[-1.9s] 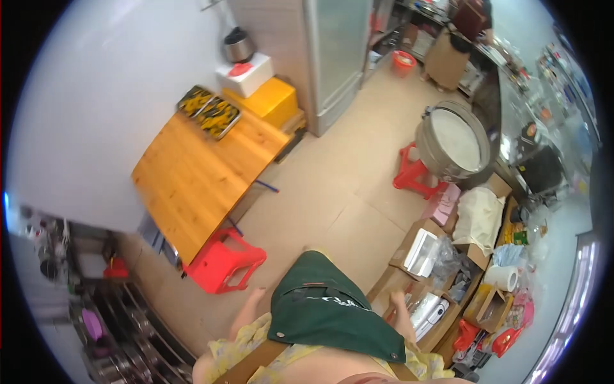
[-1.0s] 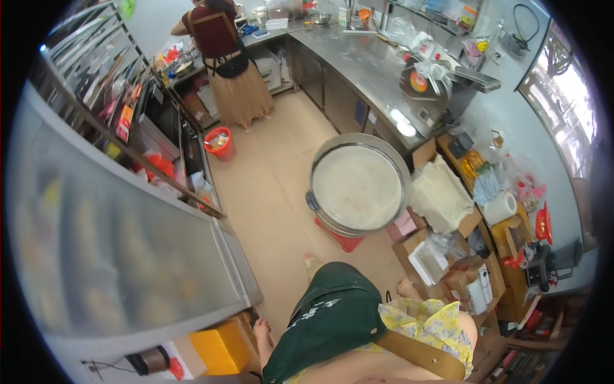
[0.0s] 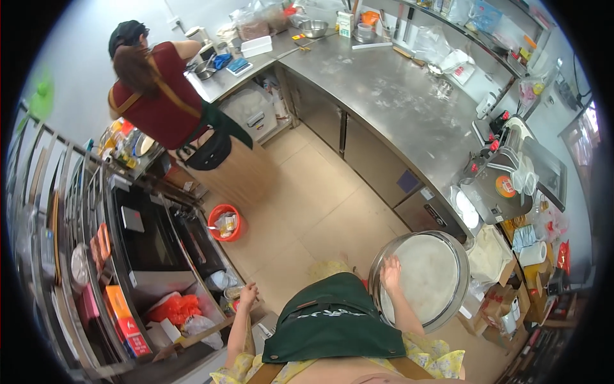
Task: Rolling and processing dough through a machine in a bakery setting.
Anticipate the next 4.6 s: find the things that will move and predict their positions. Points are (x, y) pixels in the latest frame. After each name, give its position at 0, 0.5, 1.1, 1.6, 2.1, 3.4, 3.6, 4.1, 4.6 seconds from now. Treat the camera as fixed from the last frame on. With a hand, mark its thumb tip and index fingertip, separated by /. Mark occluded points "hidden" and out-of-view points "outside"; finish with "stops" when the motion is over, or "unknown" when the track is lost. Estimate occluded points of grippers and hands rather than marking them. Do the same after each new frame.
clear disposable glove: (521, 175) (521, 175) (521, 175) (521, 175) (521, 175) (526, 174) (527, 176) (511, 121) (442, 105)
left hand: (256, 286)/(256, 282) (278, 282)/(278, 279) (283, 247)/(284, 243) (271, 271)/(274, 270) (287, 256)/(286, 254) (357, 187)/(356, 189) (395, 182)/(392, 186) (424, 136)/(432, 124) (442, 100)/(440, 101)
right hand: (382, 270)/(385, 258) (386, 250)/(386, 243) (380, 250)/(380, 245) (369, 242)/(369, 238) (376, 245)/(375, 242) (533, 189)/(535, 184) (533, 189)/(533, 182) (523, 131)/(521, 124) (449, 103)/(451, 101)

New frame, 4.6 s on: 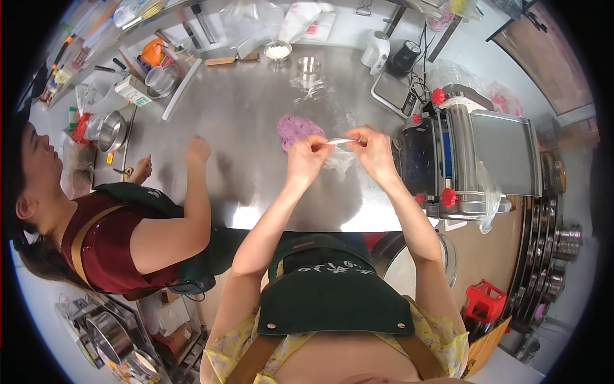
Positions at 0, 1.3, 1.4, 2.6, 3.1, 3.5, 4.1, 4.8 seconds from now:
metal spoon: (399, 149) (397, 148) (396, 152) (355, 71) stops
clear disposable glove: (339, 156) (328, 161) (323, 164) (310, 136) (318, 142) (327, 152) (334, 136) (352, 121)
left hand: (332, 146)/(330, 147) (328, 147)/(328, 149) (325, 149)/(325, 151) (305, 120)/(308, 122) (318, 128)/(319, 133) (338, 146)/(340, 142) (342, 159)/(341, 157) (354, 145)/(353, 137)
right hand: (347, 145)/(348, 136) (385, 157)/(390, 157) (392, 166)/(398, 165) (336, 98)/(336, 92) (318, 155)/(317, 146) (319, 173)/(308, 164) (355, 125)/(332, 115) (336, 129)/(345, 103)

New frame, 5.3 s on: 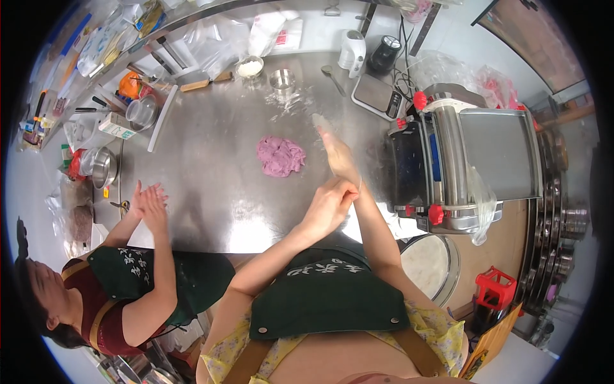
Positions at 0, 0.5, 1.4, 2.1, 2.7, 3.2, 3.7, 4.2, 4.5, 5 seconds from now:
clear disposable glove: (335, 152) (349, 138) (337, 130) (348, 140) (339, 181) hidden hidden hidden hidden hidden
clear disposable glove: (482, 204) (482, 204) (482, 204) (482, 204) (482, 204) (482, 204) (409, 165) (329, 169) (335, 170) (326, 169)
left hand: (356, 196)/(354, 190) (354, 193)/(353, 188) (363, 185)/(364, 184) (352, 193)/(355, 192) (353, 160)/(345, 142) (340, 144)/(341, 130) (382, 159)/(397, 158) (331, 164)/(331, 152) (334, 171)/(331, 157) (310, 164)/(306, 145)
right hand: (317, 140)/(317, 124) (369, 117)/(339, 108) (308, 124)/(318, 97) (372, 109)/(344, 97) (314, 156)/(305, 137) (415, 185)/(429, 165) (436, 157)/(430, 158) (352, 175)/(354, 159) (346, 168)/(348, 166) (339, 167)/(340, 167)

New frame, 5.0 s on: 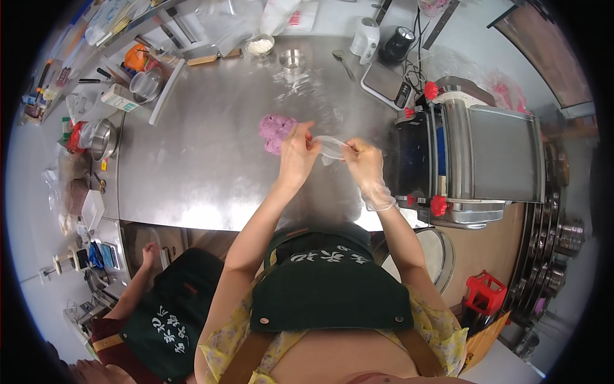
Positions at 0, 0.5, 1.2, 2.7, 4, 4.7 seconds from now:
clear disposable glove: (330, 149) (320, 154) (312, 155) (322, 136) (325, 104) (282, 105)
left hand: (314, 143)/(311, 124) (306, 145)/(305, 130) (315, 176)/(316, 168) (329, 171)/(341, 134) (287, 105)/(319, 94) (249, 103)/(269, 79)
right hand: (343, 149)/(344, 148) (332, 143)/(334, 142) (325, 153)/(324, 154) (333, 171)/(330, 170) (315, 205)/(321, 198) (305, 212)/(306, 212)

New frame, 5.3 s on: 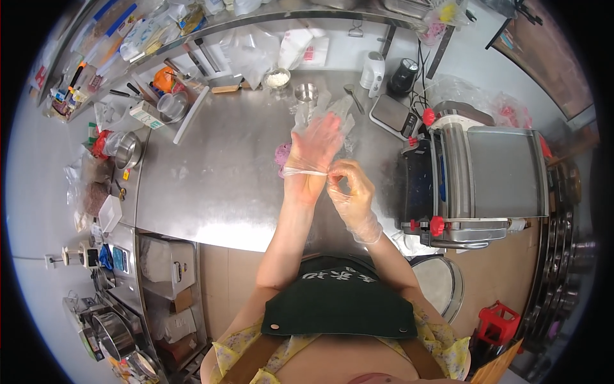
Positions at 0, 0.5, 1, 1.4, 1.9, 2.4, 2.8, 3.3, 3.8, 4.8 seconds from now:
clear disposable glove: (318, 136) (316, 136) (323, 139) (332, 140) (325, 158) (319, 140) (323, 143) (309, 137) stops
left hand: (291, 134)/(321, 116) (298, 136)/(315, 121) (301, 139)/(322, 123) (315, 128)/(340, 110) (306, 142)/(341, 129) (339, 162)/(335, 128) (339, 166)/(339, 138) (277, 124)/(310, 102) (292, 116)/(325, 108) (335, 132)/(328, 110)
right hand: (331, 176)/(334, 171) (330, 173)/(332, 169) (333, 179)/(337, 175) (333, 196)/(338, 191) (352, 171)/(356, 163) (333, 175)/(336, 169) (333, 172)/(328, 163) (316, 185)/(318, 168) (319, 190)/(320, 191) (330, 166)/(328, 148)

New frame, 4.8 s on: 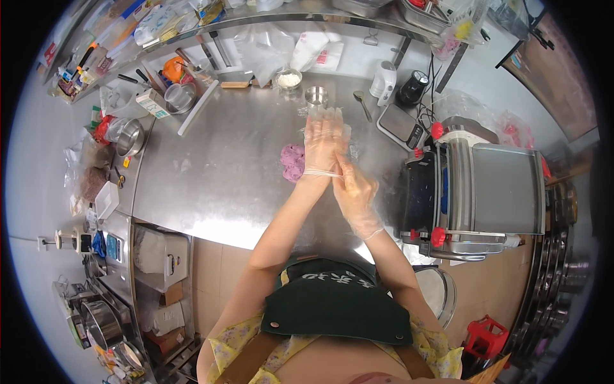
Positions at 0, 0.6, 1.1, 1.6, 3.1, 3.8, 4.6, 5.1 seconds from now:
clear disposable glove: (324, 142) (318, 140) (313, 143) (318, 144) (309, 135) (314, 141) (308, 146) (313, 150)
left hand: (346, 138)/(341, 116) (292, 105)/(326, 93) (284, 116)/(319, 101) (290, 119)/(321, 107) (335, 121)/(314, 99) (336, 147)/(329, 122) (291, 110)/(320, 100) (296, 113)/(327, 102)
right hand: (339, 171)/(340, 153) (297, 201)/(292, 193) (332, 180)/(338, 168) (331, 183)/(336, 170) (311, 180)/(316, 173) (333, 167)/(333, 154) (313, 182)/(315, 172) (318, 184)/(316, 185)

